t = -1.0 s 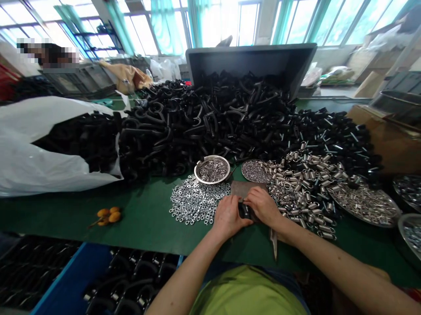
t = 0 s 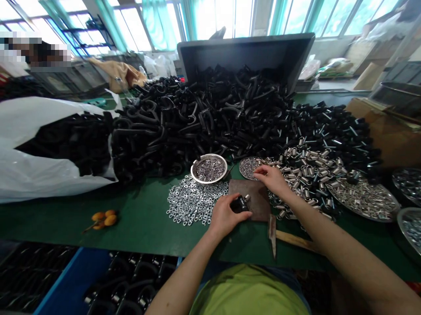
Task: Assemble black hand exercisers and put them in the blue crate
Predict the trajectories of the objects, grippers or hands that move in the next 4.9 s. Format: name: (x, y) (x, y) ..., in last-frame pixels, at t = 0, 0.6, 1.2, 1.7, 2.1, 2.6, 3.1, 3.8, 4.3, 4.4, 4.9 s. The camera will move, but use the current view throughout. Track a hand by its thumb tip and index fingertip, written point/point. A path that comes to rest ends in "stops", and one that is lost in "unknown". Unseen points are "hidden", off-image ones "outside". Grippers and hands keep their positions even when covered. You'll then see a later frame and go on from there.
black hand exerciser: (239, 205) (238, 210) (242, 214) (243, 214) (243, 215) (243, 215) (243, 217) (235, 212) (235, 210) (235, 209) (242, 205)
left hand: (250, 214)/(240, 195) (250, 219)/(233, 192) (251, 227)/(238, 192) (250, 227)/(239, 193) (252, 227)/(237, 192) (253, 228)/(236, 188) (255, 230)/(237, 191) (224, 194)/(233, 197) (228, 194)/(235, 193) (229, 195)/(236, 193) (252, 214)/(247, 193)
right hand: (255, 174)/(253, 174) (252, 189)/(252, 189) (247, 191)/(248, 191) (250, 190)/(252, 190) (245, 194)/(247, 193) (243, 201)/(240, 205) (241, 206)/(239, 211) (245, 199)/(244, 200) (247, 197)/(245, 199) (247, 197)/(246, 200) (250, 201)/(249, 203)

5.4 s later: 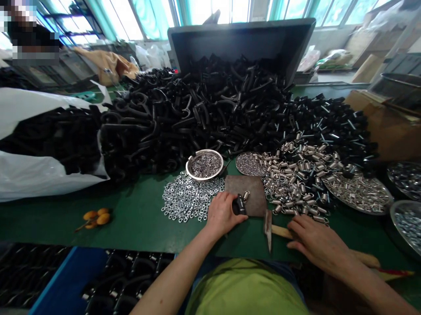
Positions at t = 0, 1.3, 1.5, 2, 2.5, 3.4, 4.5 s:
black hand exerciser: (239, 206) (235, 199) (250, 203) (249, 209) (250, 209) (246, 221) (234, 214)
wooden-handled hammer: (296, 236) (286, 224) (279, 221) stops
black hooked handle: hidden hidden hidden (144, 123) (121, 109) (229, 205) (227, 214)
left hand: (246, 218)/(238, 199) (246, 206)/(231, 193) (258, 214)/(244, 198) (155, 132)/(157, 122) (122, 102)/(125, 99) (256, 224)/(238, 200) (245, 233)/(230, 197)
right hand: (288, 235)/(291, 233) (283, 230)/(282, 217) (262, 212)/(258, 195) (246, 199)/(244, 203) (245, 199)/(243, 199) (252, 208)/(244, 211) (235, 207)/(237, 210)

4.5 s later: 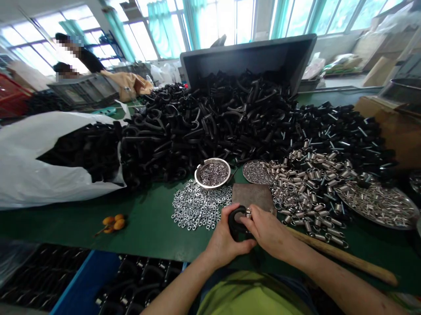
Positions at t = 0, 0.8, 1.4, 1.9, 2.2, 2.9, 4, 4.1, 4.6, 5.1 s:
black hand exerciser: (242, 224) (240, 214) (240, 214) (240, 214) (240, 214) (245, 212) (247, 216) (246, 216) (245, 215) (243, 213)
wooden-handled hammer: (319, 246) (319, 246) (319, 246) (319, 246) (319, 246) (319, 246) (276, 209) (274, 206) (299, 240) (315, 252)
black hooked handle: (235, 223) (231, 214) (231, 214) (231, 214) (231, 214) (237, 201) (236, 206) (235, 206) (236, 202) (252, 214)
left hand: (253, 243)/(238, 206) (216, 180)/(216, 177) (211, 174)/(211, 173) (216, 181)/(214, 183) (233, 201)/(232, 202) (239, 205)/(241, 206) (233, 224)/(243, 207) (233, 223)/(243, 207) (234, 221)/(240, 205) (257, 225)/(252, 213)
right hand: (243, 217)/(245, 220) (231, 181)/(232, 183) (213, 174)/(214, 169) (219, 173)/(218, 171) (227, 177)/(223, 175) (240, 189)/(241, 191) (272, 207)/(266, 202) (271, 208)/(264, 203) (293, 241)/(285, 223) (303, 251)/(296, 235)

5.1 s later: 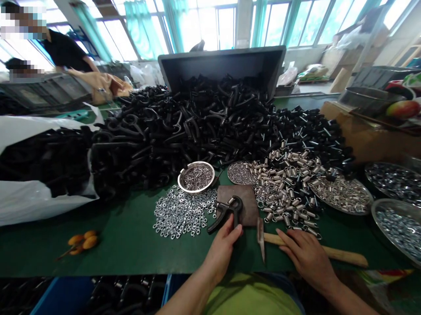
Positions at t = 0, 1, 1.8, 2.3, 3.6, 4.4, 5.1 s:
black hand exerciser: (227, 214) (234, 215) (234, 215) (236, 215) (236, 215) stops
wooden-handled hammer: (293, 244) (285, 235) (285, 235) (285, 235) (267, 193) (262, 203) (265, 211)
black hooked handle: (236, 214) (241, 218) stops
left hand: (239, 225)/(236, 214) (237, 172)/(238, 171) (234, 209)/(234, 208) (233, 208)/(233, 208) (235, 209)/(235, 207) stops
right hand: (283, 245)/(277, 230) (245, 172)/(244, 172) (237, 195)/(237, 196) (236, 195)/(235, 196) (269, 201)/(261, 189) (266, 207)/(259, 198) (270, 218)/(262, 208)

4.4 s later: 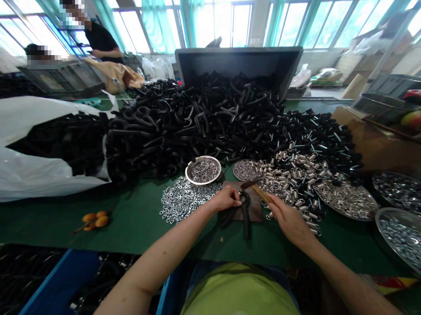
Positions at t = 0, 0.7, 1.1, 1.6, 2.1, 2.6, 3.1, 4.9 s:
black hand exerciser: (241, 210) (241, 212) (241, 211) (240, 212) (241, 209) (232, 208) (138, 223) (140, 224)
wooden-handled hammer: (267, 199) (269, 208) (281, 208) (264, 217) (271, 188) (288, 238) (290, 246) (298, 246)
black hooked handle: (246, 214) (246, 216) (246, 215) (247, 218) (247, 213) (238, 212) (142, 225) (147, 225)
left hand: (241, 205)/(239, 202) (241, 205)/(240, 202) (236, 212)/(230, 201) (232, 216)/(231, 213) (233, 215)/(231, 212) (223, 212)/(222, 210) (137, 216)/(134, 217) (209, 198)/(208, 195)
right hand: (271, 203)/(264, 195) (274, 214)/(267, 205) (282, 221)/(272, 200) (266, 219)/(255, 204) (271, 199)/(265, 182) (290, 244)/(280, 227) (285, 250)/(280, 235) unknown

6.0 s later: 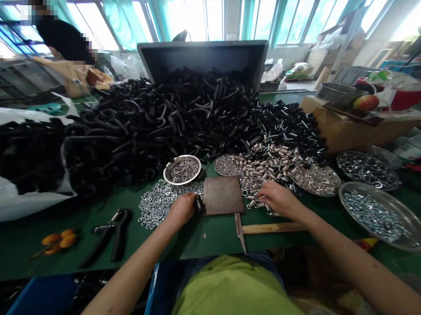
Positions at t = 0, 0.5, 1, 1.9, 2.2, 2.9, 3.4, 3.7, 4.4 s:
black slotted handle: (198, 204) (192, 205) (203, 218) (219, 225) (223, 233) (219, 234) (216, 226) (218, 225) (227, 216)
steel coil spring: (260, 197) (265, 187) (267, 203) (234, 214) (228, 211) (230, 210) (225, 203) (224, 203) (233, 207)
left hand: (191, 205)/(195, 203) (198, 204)/(201, 199) (221, 217)/(218, 212) (229, 219)/(229, 219) (237, 223)/(231, 223) (233, 226)/(228, 229) (226, 211)/(229, 218) (218, 204)/(230, 216) (227, 209)/(232, 220)
right hand: (262, 195)/(259, 197) (262, 190)/(262, 187) (264, 198)/(266, 200) (233, 209)/(234, 205) (229, 212)/(228, 209) (247, 194)/(244, 195) (254, 188)/(253, 186) (241, 198)/(241, 198) (233, 191)/(231, 195)

